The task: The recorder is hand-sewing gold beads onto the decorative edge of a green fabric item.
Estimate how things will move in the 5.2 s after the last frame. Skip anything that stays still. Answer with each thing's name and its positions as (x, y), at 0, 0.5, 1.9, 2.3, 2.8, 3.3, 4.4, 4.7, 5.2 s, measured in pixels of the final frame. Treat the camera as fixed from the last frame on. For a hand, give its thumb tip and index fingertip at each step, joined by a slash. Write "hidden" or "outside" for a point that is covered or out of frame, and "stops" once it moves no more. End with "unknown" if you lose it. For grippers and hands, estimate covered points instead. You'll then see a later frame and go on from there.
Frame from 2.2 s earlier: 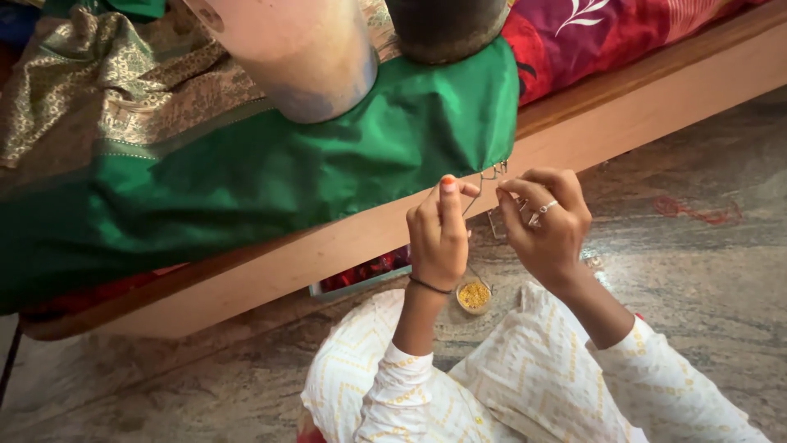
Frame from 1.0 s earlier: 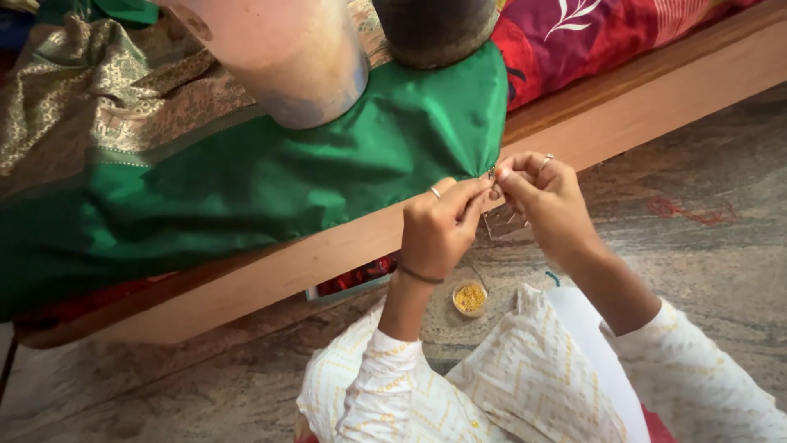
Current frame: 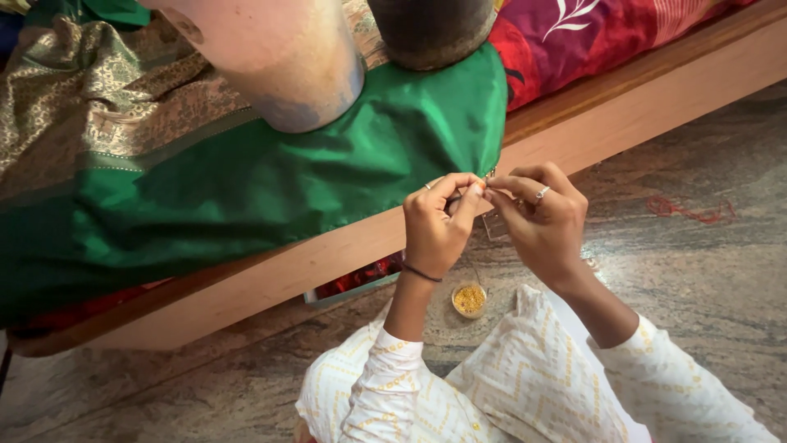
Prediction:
black-handled scissors: hidden hidden outside (633, 308) (607, 242) (606, 244) outside outside outside
needle with dark green thread: (484, 187) (472, 214) (474, 197) (464, 206) (462, 206) (464, 210) (474, 196) (476, 195) (499, 192)
left hand: (476, 182)/(474, 181) (464, 212)/(461, 217) (466, 201)/(467, 200) (463, 209)/(466, 209) (461, 210)/(464, 209) (464, 211)/(466, 211) (472, 201)/(471, 190) (472, 196)/(473, 194) (482, 190)/(478, 192)
right hand: (490, 190)/(494, 177) (497, 198)/(494, 201) outside (625, 350)/(647, 342) (610, 287)/(635, 270) (616, 289)/(630, 270) outside (538, 330)/(530, 316) (537, 173)/(536, 162)

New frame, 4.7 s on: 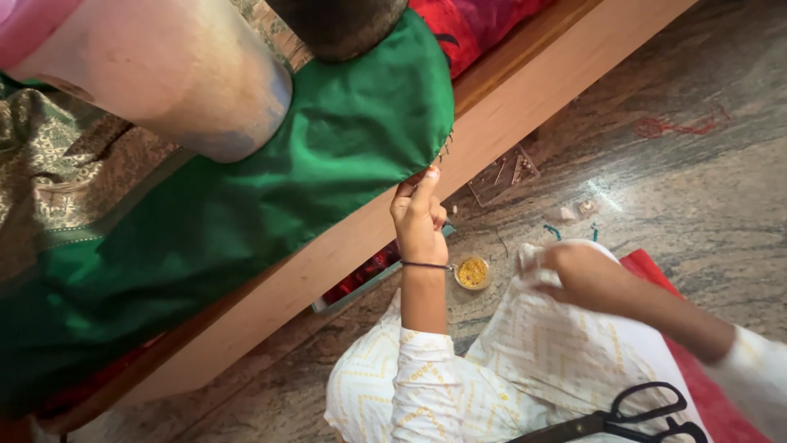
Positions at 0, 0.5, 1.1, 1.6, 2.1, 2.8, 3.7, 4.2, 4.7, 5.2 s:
needle with dark green thread: (435, 172) (458, 163) (489, 250) (457, 338) (510, 266) (517, 265) (459, 232) (458, 234) (441, 200) (423, 186)
left hand: (431, 174)/(432, 171) (440, 166)/(437, 168) (433, 224)/(423, 215) (355, 360)/(351, 356) (466, 245)/(460, 247) (481, 256)/(467, 251) (446, 230)/(458, 221) (441, 230)/(462, 223) (412, 173)/(411, 169) (403, 182)/(412, 178)
right hand: (534, 289)/(524, 276) (491, 133)/(488, 121) (538, 279)/(533, 285) (611, 246)/(604, 243) (590, 237)/(589, 238) (581, 234)/(581, 235) (474, 237)/(474, 231) (471, 241)/(469, 232) (443, 185)/(440, 177) (426, 187)/(425, 179)

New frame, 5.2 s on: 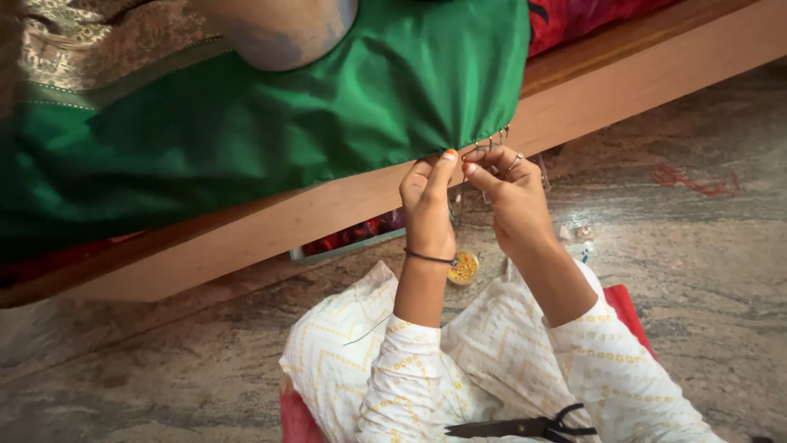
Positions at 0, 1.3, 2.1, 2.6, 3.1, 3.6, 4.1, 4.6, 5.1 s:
needle with dark green thread: (465, 166) (464, 172) (462, 171) (446, 163) (476, 183) (605, 232) (602, 227) (479, 207) (482, 226)
left hand: (447, 155)/(457, 154) (445, 153)/(454, 156) (446, 156)/(453, 159) (444, 161)/(447, 155) (474, 214)/(482, 209) (454, 178)/(457, 171) (455, 174)/(457, 171) (478, 242)/(473, 239) (480, 271)/(470, 267)
right hand: (468, 168)/(470, 159) (468, 166)/(469, 160) (466, 167)/(466, 160) (450, 161)/(451, 141) (593, 284)/(589, 287) outside (778, 328)/(763, 321) (580, 226)/(577, 219) (511, 237)/(496, 234)

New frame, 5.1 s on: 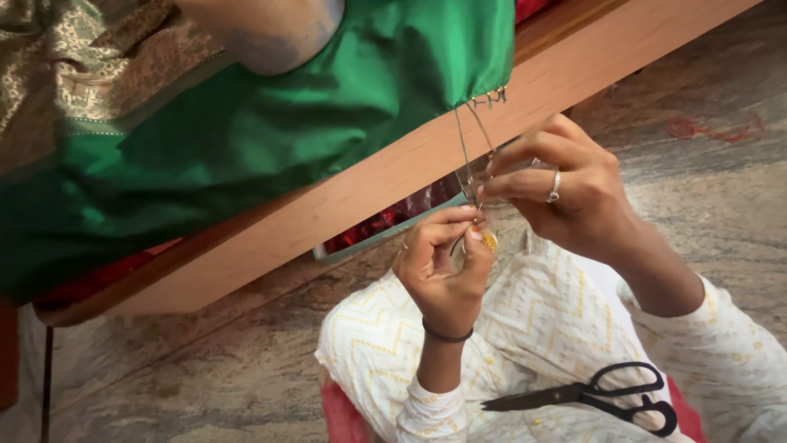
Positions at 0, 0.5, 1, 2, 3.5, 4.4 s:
needle with dark green thread: (472, 185) (470, 188) (461, 184) (529, 248) (467, 152) (477, 133)
left hand: (477, 231)/(466, 228) (474, 233)/(461, 230) (454, 229)/(453, 218) (467, 149)/(469, 144) (454, 154)/(456, 165) (469, 130)/(467, 124)
right hand: (502, 192)/(485, 189) (499, 196)/(481, 195) (475, 227)/(465, 219) unknown

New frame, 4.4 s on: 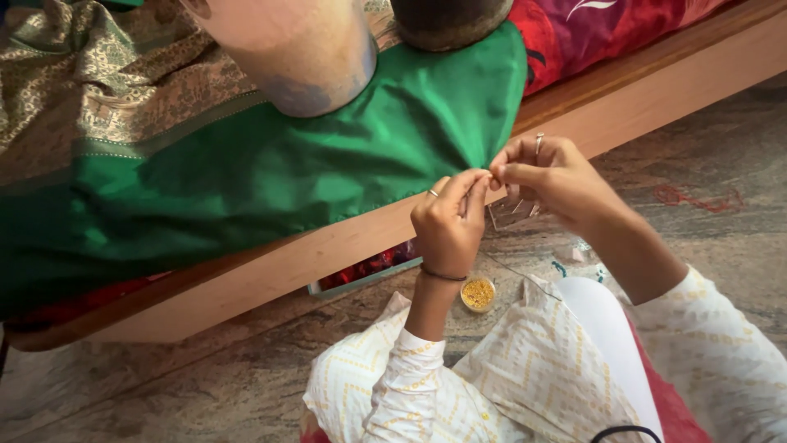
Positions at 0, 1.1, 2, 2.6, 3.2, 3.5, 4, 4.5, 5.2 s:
needle with dark green thread: (489, 180) (470, 191) (471, 193) (472, 200) (476, 190) (480, 187) (472, 189) (467, 199) (468, 210)
left hand: (483, 177)/(482, 171) (457, 195)/(455, 200) (461, 198)/(458, 207) (450, 164)/(474, 189) (468, 182)/(467, 181) (473, 185)/(470, 180) (464, 184)/(464, 186) (456, 204)/(457, 202) (466, 213)/(460, 213)
right hand: (499, 171)/(496, 166) (495, 183)/(492, 184) (489, 195)/(492, 182) (483, 220)/(471, 203) (486, 184)/(487, 180) (488, 173)/(485, 174) (479, 188)/(479, 175) (481, 196)/(480, 185) (488, 184)/(482, 190)

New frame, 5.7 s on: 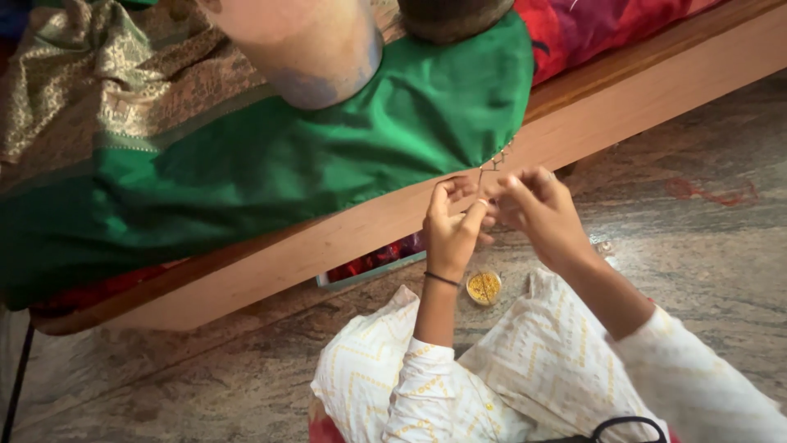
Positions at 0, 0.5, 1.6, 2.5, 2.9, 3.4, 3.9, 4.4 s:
black-handled scissors: (585, 438) outside (613, 437) (601, 227) (597, 219) (605, 230) outside outside
needle with dark green thread: (481, 197) (499, 248) (483, 173) (466, 189) (478, 237) (472, 252) (494, 256) (520, 252)
left hand: (480, 197)/(470, 183) (484, 177)/(485, 178) (476, 170)/(476, 167) (464, 194)/(466, 195) (464, 192)/(465, 190) (458, 190)/(455, 189) (476, 178)/(475, 179) (505, 179)/(495, 163)
right hand: (509, 187)/(506, 189) outside outside/(662, 441) (605, 277)/(634, 256) (609, 267)/(639, 251) (618, 278)/(641, 267) outside outside

